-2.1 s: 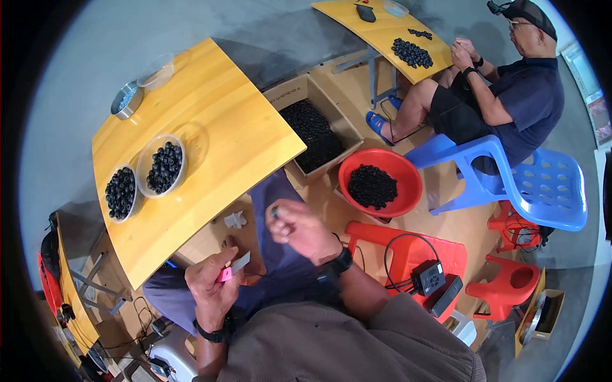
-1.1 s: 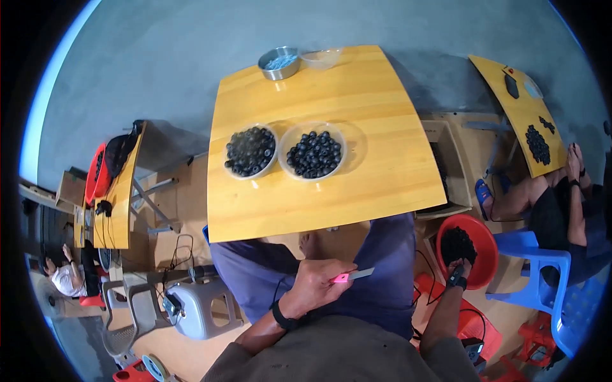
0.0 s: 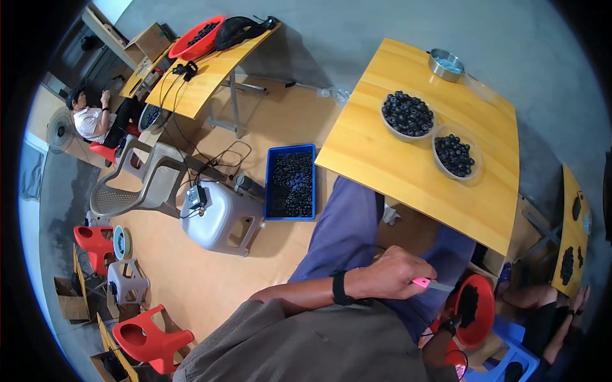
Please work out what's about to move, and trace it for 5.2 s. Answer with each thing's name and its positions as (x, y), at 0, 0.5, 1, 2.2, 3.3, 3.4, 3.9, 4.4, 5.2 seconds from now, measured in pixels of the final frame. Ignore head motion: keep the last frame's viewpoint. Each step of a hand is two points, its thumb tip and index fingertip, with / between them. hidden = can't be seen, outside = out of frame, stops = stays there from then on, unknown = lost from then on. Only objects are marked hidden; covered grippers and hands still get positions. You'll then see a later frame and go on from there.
pink-handled knife: (431, 285) (395, 240) (373, 179) (374, 178) (393, 186) (396, 188) (402, 207) (395, 198) (375, 174)
red plastic basin of black beads: (473, 310) (471, 309) (468, 310) (512, 308) (518, 281) (519, 284) (549, 262) (554, 195) (517, 132)
left hand: (424, 287)/(430, 281) (411, 241)/(407, 243) (377, 183)/(378, 201) (381, 179)/(379, 198) (398, 187)/(391, 204) (402, 191)/(397, 206) (411, 211)/(405, 228) (402, 203)/(399, 221) (386, 178)/(386, 191)
right hand: (456, 302)/(451, 301) (446, 312)/(439, 312) (439, 310)/(438, 306) (472, 310)/(472, 309) (480, 285)/(478, 284) (482, 290)/(479, 290) (512, 289)/(511, 290) (533, 237)/(532, 235) (514, 167)/(505, 167)

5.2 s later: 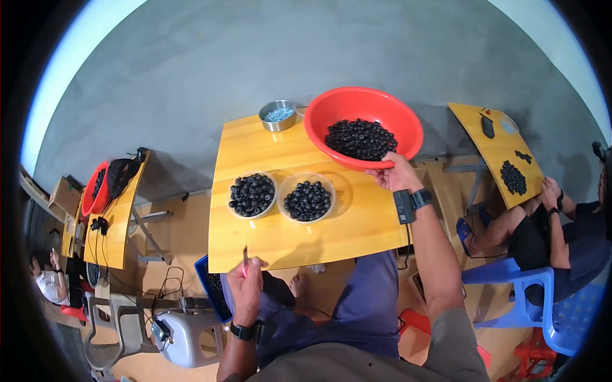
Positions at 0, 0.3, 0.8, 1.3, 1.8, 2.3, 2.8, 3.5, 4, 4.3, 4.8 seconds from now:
pink-handled knife: (245, 262) (223, 218) (228, 214) (227, 202) (225, 179) (290, 161) (346, 154) (311, 214) (319, 243) (324, 253) (297, 252)
clear plastic bowl: (252, 195) (252, 195) (253, 196) (251, 194) (258, 172) (330, 169) (384, 164) (390, 131) (392, 123) (382, 110) (355, 129)
left hand: (253, 260)/(263, 267) (233, 217)/(238, 222) (239, 214)/(237, 225) (234, 208)/(238, 214) (232, 189)/(239, 195) (292, 176)/(296, 184) (355, 162)/(358, 174) (323, 217)/(332, 220) (327, 248)/(336, 252) (332, 258)/(340, 261) (305, 255)/(316, 258)
right hand: (382, 159)/(374, 166) (381, 157)/(371, 165) (343, 195)/(342, 199) (320, 211)/(324, 217) (321, 192)/(327, 190) (359, 167)/(340, 166) (426, 174)/(392, 153) (410, 120)/(393, 119) (384, 125)/(386, 120) (378, 127)/(391, 98) (386, 131)/(359, 121)

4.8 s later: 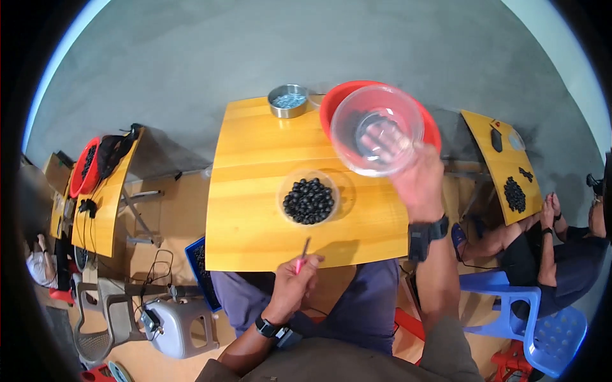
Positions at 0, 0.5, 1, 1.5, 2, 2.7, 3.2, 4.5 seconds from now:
pink-handled knife: (302, 256) (220, 243) (203, 230) (209, 216) (191, 240) hidden hidden (263, 318)
clear plastic bowl: (377, 131) (261, 229) (236, 217) (241, 204) (247, 205) stops
white cardboard box of black beads: (434, 289) (434, 289) (434, 289) (434, 289) (419, 289) (424, 287) (447, 287) (427, 250)
left hand: (312, 260)/(321, 263) (234, 241)/(234, 231) (213, 229)/(215, 229) (214, 215)/(218, 223) (196, 240)/(207, 240) (196, 245)/(205, 241) (183, 251)/(194, 246) (294, 340)/(276, 297)
right hand: (416, 144)/(386, 126) (284, 230)/(268, 225) (379, 260)/(359, 257) (409, 277)/(407, 277) (398, 290)/(384, 289) (404, 295)/(400, 290) (426, 297)/(425, 289) (460, 309)/(466, 283)

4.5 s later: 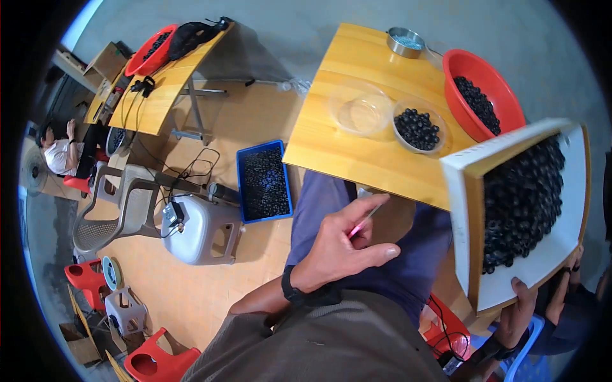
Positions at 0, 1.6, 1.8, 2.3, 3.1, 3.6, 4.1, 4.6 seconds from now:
pink-handled knife: (363, 221) hidden hidden hidden hidden (266, 171) (331, 103) (360, 116)
clear plastic bowl: (361, 109) (361, 109) (361, 109) (361, 109) (361, 109) (361, 109) (367, 109) (401, 117)
clear plastic bowl: (419, 127) (419, 127) (419, 127) (419, 127) (419, 127) (419, 127) (419, 133) (443, 160)
white cardboard box of black beads: (521, 210) (250, 195) (252, 194) (257, 187) (262, 176) stops
left hand: (393, 254)/(385, 202) (245, 241)/(244, 244) (247, 239)/(248, 242) (252, 228)/(254, 230) (251, 224)/(254, 227) (281, 163)/(287, 155) (340, 114)/(325, 102) (375, 127)/(363, 111)
right hand: (516, 285)/(522, 266) (282, 212)/(284, 217) (285, 211)/(288, 216) (287, 206)/(286, 212) (409, 205)/(396, 202) (440, 158)/(437, 158) (433, 153)/(432, 147) (463, 176)/(471, 169)

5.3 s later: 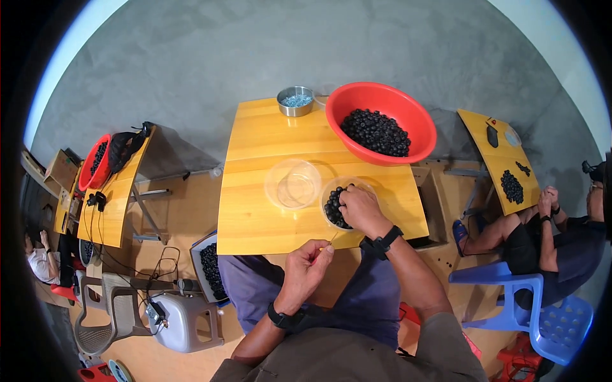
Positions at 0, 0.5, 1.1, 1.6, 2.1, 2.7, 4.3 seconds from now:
pink-handled knife: (328, 244) (326, 241) (317, 228) (334, 248) (331, 274) (346, 308) (361, 323)
small black bead: hidden hidden (346, 213) (351, 239) (341, 266) (353, 301) (368, 310)
left hand: (329, 251)/(330, 251) (328, 249)/(331, 249) (334, 229)/(331, 218) (347, 250)/(347, 236) (338, 276)/(346, 258) (354, 306)/(356, 297) (359, 333)/(352, 324)
right hand: (341, 210)/(344, 206) (347, 206)/(347, 202) (352, 215)/(344, 207) (357, 243)/(348, 232) (344, 270)/(337, 249) (361, 296)/(350, 294) (379, 312)/(361, 312)

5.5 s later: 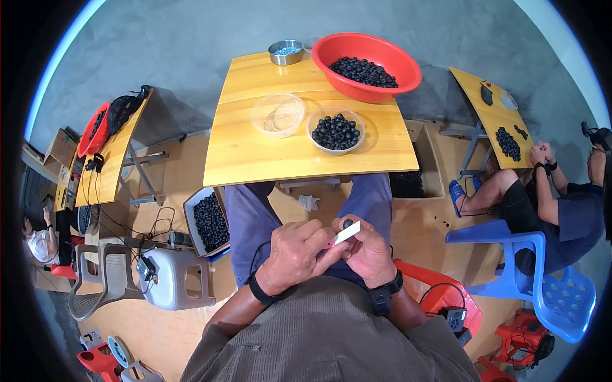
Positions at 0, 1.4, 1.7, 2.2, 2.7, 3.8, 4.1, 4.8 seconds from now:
pink-handled knife: (342, 235) (332, 228) (327, 236) (326, 242) (321, 255) (332, 246) (316, 235) (323, 255)
small black bead: (348, 224) hidden (334, 228) (335, 233) (335, 237) (340, 246) (341, 249) (336, 242)
left hand: (341, 248)/(329, 238) (335, 242)/(327, 230) (336, 243)/(335, 224) (330, 247)/(333, 228) (327, 259)/(319, 242) (328, 253)/(318, 251) (319, 245)/(309, 246) (330, 256)/(337, 236)
right hand: (356, 228)/(344, 229) (360, 219)/(348, 214) (347, 230)/(326, 222) (347, 233)/(329, 225) (343, 234)/(325, 232) (351, 241)/(334, 240) (349, 252)/(335, 251) (343, 237)/(329, 236)

